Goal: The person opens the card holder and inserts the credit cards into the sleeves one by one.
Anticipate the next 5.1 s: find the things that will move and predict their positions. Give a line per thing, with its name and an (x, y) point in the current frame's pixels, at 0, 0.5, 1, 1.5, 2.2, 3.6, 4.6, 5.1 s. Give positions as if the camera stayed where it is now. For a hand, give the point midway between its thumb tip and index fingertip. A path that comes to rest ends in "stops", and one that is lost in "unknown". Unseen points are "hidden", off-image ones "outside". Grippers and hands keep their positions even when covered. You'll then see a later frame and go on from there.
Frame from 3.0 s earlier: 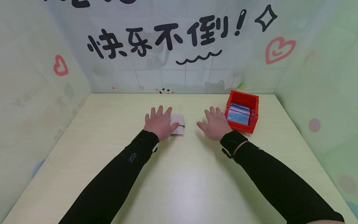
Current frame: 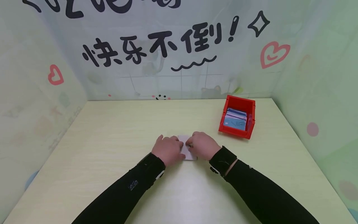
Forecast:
left hand: (180, 152) (181, 151) (181, 151) (182, 154) (178, 148) (172, 143) (175, 147) (176, 144)
right hand: (184, 147) (185, 146) (186, 146) (192, 144) (194, 141) (194, 140) (223, 119) (229, 122)

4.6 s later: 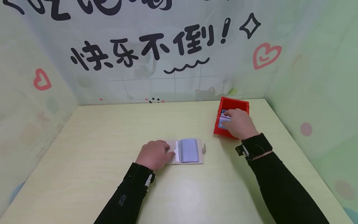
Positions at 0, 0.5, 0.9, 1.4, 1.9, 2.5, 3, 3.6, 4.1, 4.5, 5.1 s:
blue credit card: (224, 124) (224, 124) (224, 124) (226, 123) (227, 108) (184, 137) (178, 141) (175, 149) (177, 151) (179, 151) (180, 149)
left hand: (170, 151) (170, 148) (172, 149) (173, 150) (175, 146) (175, 139) (172, 138) (171, 144) (174, 146) (175, 149) (175, 149)
right hand: (218, 121) (224, 124) (226, 125) (226, 122) (226, 110) (188, 133) (185, 137) (189, 149) stops

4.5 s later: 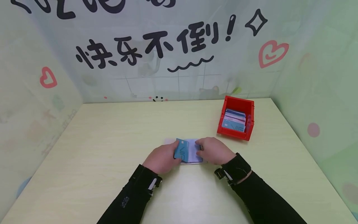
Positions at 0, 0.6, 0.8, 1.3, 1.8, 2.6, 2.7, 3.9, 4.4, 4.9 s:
blue credit card: (181, 150) (181, 148) (181, 148) (182, 148) (188, 149) (193, 151) (193, 151) (194, 147) (185, 140) (178, 143)
left hand: (178, 148) (178, 148) (178, 149) (177, 150) (182, 152) (189, 153) (190, 153) (190, 154) (179, 147) (172, 136)
right hand: (192, 148) (193, 148) (193, 148) (193, 149) (193, 146) (196, 142) (196, 142) (198, 139) (196, 143) (196, 144)

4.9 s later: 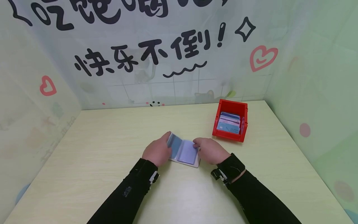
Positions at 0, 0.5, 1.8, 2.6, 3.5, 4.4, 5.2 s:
blue credit card: (175, 146) (174, 148) (175, 154) stops
blue credit card: (228, 128) (228, 128) (228, 128) (228, 128) (228, 128) (214, 125) (200, 121)
left hand: (168, 139) (169, 146) (170, 151) stops
right hand: (192, 146) (190, 145) (222, 126) (222, 125) (222, 123) (223, 124) (213, 113)

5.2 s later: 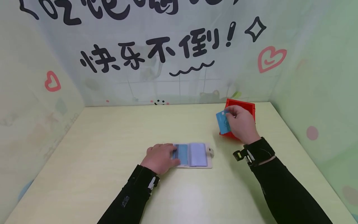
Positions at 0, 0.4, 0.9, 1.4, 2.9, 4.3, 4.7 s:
blue credit card: (224, 122) (197, 148) (193, 154) (191, 152) (185, 154) (181, 155) (181, 154)
right hand: (220, 113) (195, 139) (191, 145) (189, 146) (187, 158) (183, 160) (181, 162)

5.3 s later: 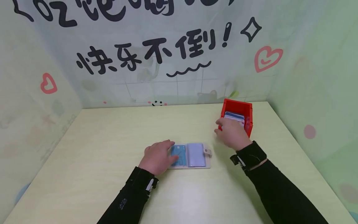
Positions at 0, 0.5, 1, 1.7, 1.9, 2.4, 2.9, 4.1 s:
blue credit card: (229, 126) (229, 126) (229, 126) (229, 126) (229, 126) (229, 126) (229, 126) (223, 120)
left hand: (175, 148) (175, 145) (176, 145) (177, 145) (177, 145) (177, 145) (177, 145) (178, 142)
right hand: (211, 129) (226, 124) (226, 126) (227, 125) (227, 125) (227, 125) (227, 124) (220, 112)

